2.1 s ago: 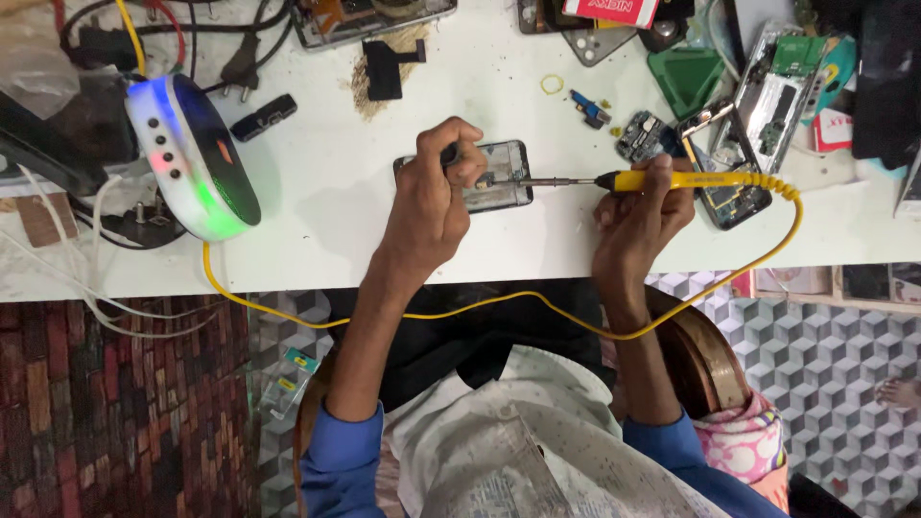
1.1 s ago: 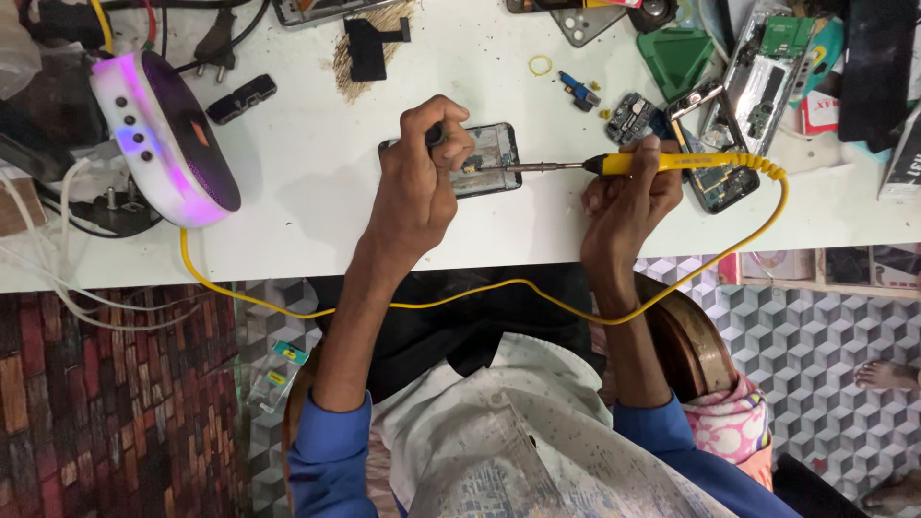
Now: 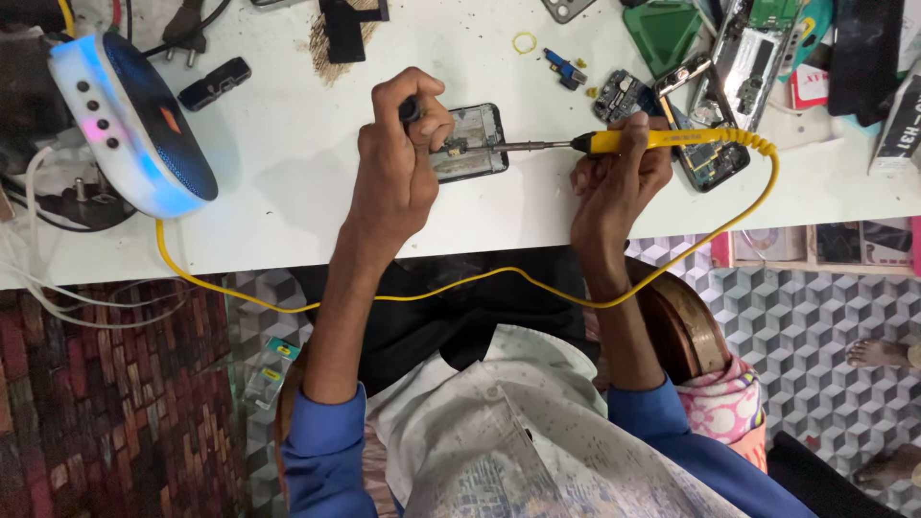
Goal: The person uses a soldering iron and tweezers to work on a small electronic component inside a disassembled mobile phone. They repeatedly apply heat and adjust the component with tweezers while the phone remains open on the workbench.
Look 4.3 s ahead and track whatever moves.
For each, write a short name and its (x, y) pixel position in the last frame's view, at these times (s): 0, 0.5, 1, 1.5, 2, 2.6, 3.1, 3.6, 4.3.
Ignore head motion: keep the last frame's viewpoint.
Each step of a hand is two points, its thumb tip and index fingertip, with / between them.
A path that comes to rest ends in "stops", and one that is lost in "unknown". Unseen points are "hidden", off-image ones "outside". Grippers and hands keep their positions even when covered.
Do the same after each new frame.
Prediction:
yellow soldering iron: (613, 141) (607, 150) (569, 132) (554, 148) (541, 129) (636, 140) (635, 143) (624, 154) (598, 160)
black-handled precision tool: (409, 109) (410, 113) (413, 113) (417, 118) (413, 121) (393, 112) (383, 112) (400, 115) (390, 114)
left hand: (427, 112)/(433, 83) (432, 112)/(432, 89) (414, 136)/(431, 91) (416, 139)/(434, 95) (426, 118)/(429, 97) (414, 112)/(419, 89) (399, 124)/(411, 91) (417, 121)/(423, 93) (410, 118)/(414, 93)
right hand: (646, 116)/(621, 134) (637, 123)/(615, 142) (553, 108)/(562, 128) (529, 134)/(541, 147) (520, 112)/(530, 136) (669, 122)/(642, 137) (682, 127)/(640, 132) (664, 136)/(635, 151) (624, 138)/(600, 150)

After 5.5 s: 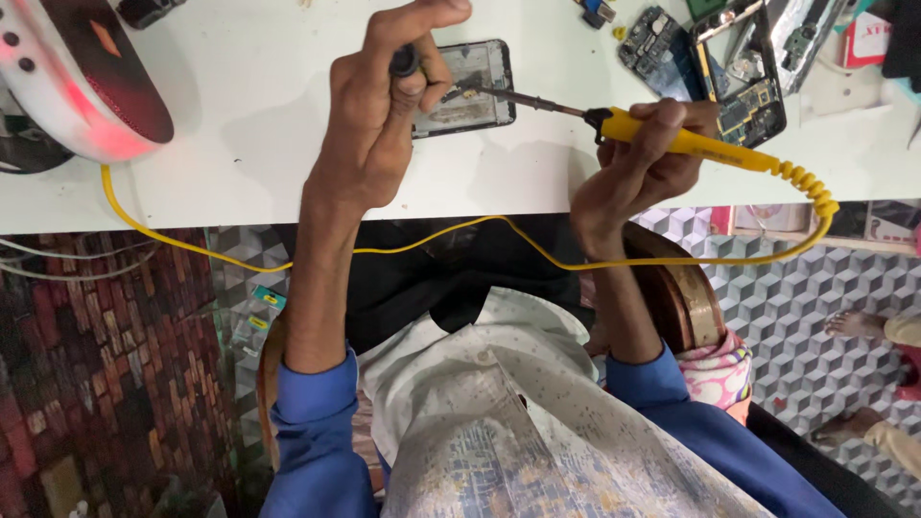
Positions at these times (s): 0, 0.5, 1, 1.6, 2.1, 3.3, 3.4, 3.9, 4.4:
yellow soldering iron: (635, 131) (621, 143) (602, 114) (603, 116) (623, 117) (684, 124) stops
black-handled precision tool: (404, 60) (413, 26) (468, 46) (449, 65) outside (455, 9) (470, 35) (419, 25) (425, 22)
small electronic component: (465, 88) (465, 88) (465, 88) (465, 88) (465, 88) (475, 102) (482, 100) (476, 97) (467, 101)
left hand: (419, 78)/(454, 25) (432, 48)/outside (479, 71)/(456, 43) (450, 23)/(455, 41) (428, 5)/outside (469, 38)/outside (483, 54)/(512, 17) (443, 39)/(461, 1) (446, 37)/(458, 6)
right hand: (683, 118)/(646, 123) (647, 125)/(626, 129) (607, 75)/(596, 105) (603, 74)/(593, 109) (624, 79)/(618, 118) (729, 108)/(688, 123) (730, 106)/(691, 120) (733, 104)/(696, 120) (739, 103)/(696, 114)

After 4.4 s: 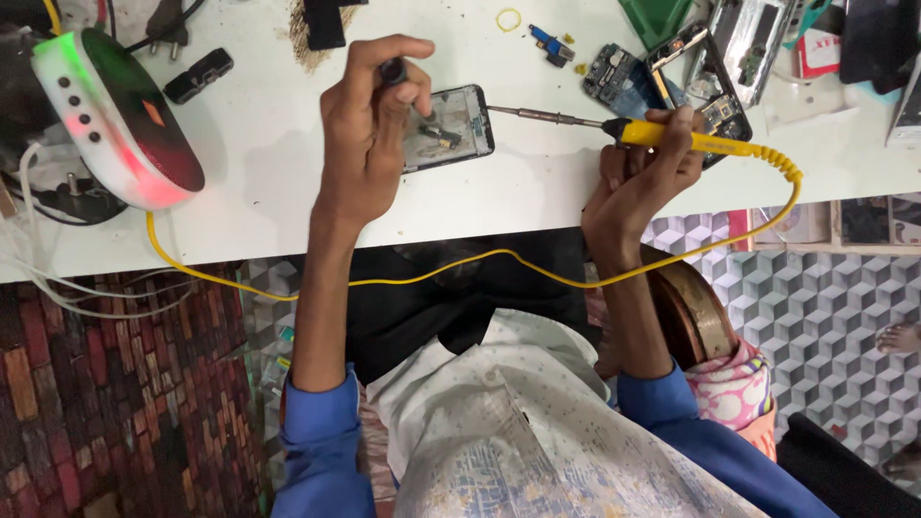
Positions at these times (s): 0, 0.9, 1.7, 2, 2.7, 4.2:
yellow soldering iron: (646, 134) (636, 132) (622, 135) (618, 138) (619, 142) (589, 155)
black-handled precision tool: (393, 72) (369, 85) (375, 90) (381, 84) (388, 83) (385, 92)
left hand: (410, 82)/(421, 57) (389, 98)/(397, 56) (393, 100)/(404, 63) (401, 97)/(415, 59) (403, 91)/(419, 55) (396, 96)/(411, 47)
right hand: (692, 116)/(657, 129) (681, 111)/(647, 125) (662, 115)/(629, 136) (659, 114)/(626, 137) (662, 117)/(627, 136) (623, 141)/(603, 153)

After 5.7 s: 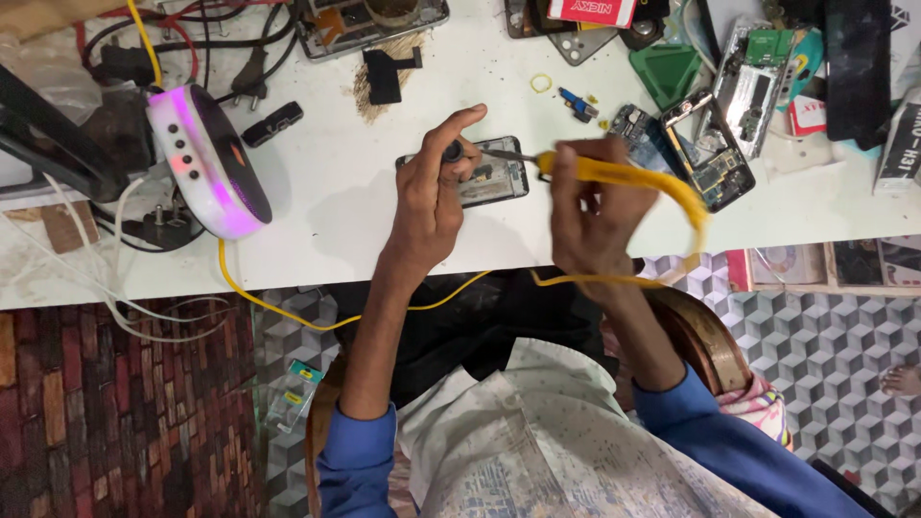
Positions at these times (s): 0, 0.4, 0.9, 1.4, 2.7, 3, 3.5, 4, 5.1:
yellow soldering iron: (576, 168) (615, 31) (508, 8) (502, 20) (637, 174) (629, 179) (624, 179) (622, 181) (592, 191)
black-handled precision tool: (452, 151) (455, 153) (453, 149) (450, 151) (437, 154) (433, 153) stops
left hand: (455, 154)/(475, 110) (451, 162)/(481, 109) (457, 157)/(477, 104) (462, 150)/(474, 108) (445, 163)/(461, 114) (441, 164)/(455, 113) stops
right hand: (566, 154)/(566, 162) (627, 43)/(631, 20) (491, 21)/outside (486, 28)/outside (673, 164)/(646, 170) (659, 166)/(639, 176) (659, 166)/(637, 174) (655, 163)/(634, 174) (604, 167)/(596, 180)

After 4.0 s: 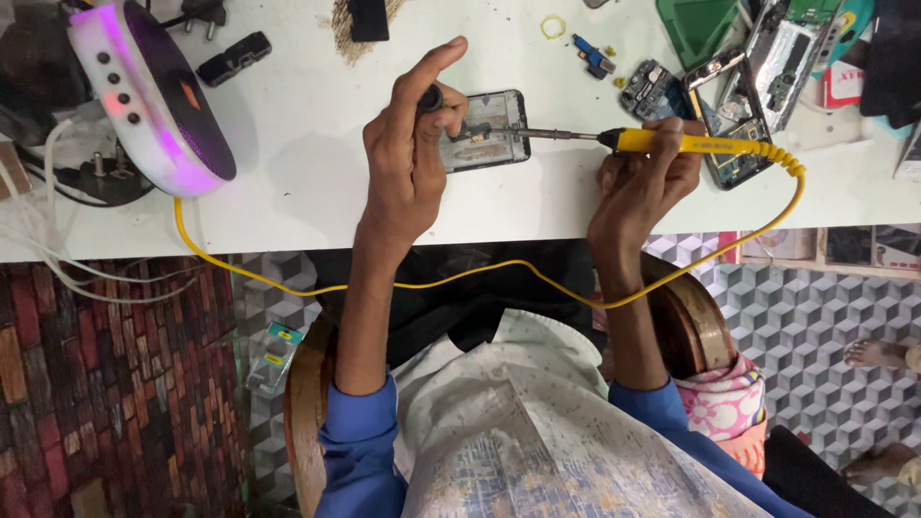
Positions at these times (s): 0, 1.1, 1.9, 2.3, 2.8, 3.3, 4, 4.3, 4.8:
yellow soldering iron: (642, 141) (616, 155) (633, 165) (630, 167) (630, 172) (611, 135) (654, 159) (675, 157) (682, 147)
black-handled precision tool: (429, 98) (427, 102) (426, 97) (422, 97) (427, 97) (429, 92) (407, 85) (415, 79) (395, 84)
left hand: (445, 102)/(456, 48) (441, 111)/(454, 52) (439, 103)/(451, 57) (438, 101)/(450, 58) (438, 106)/(453, 49) (439, 94)/(459, 51) (421, 86)/(437, 46) (433, 87)/(450, 46) (415, 86)/(424, 42)
right hand: (683, 122)/(656, 134) (635, 128)/(620, 142) (676, 155)/(646, 157) (673, 155)/(643, 157) (667, 161)/(643, 161) (612, 109)/(603, 130) (696, 143)/(667, 153) (725, 148)/(686, 152) (741, 139)/(696, 143)

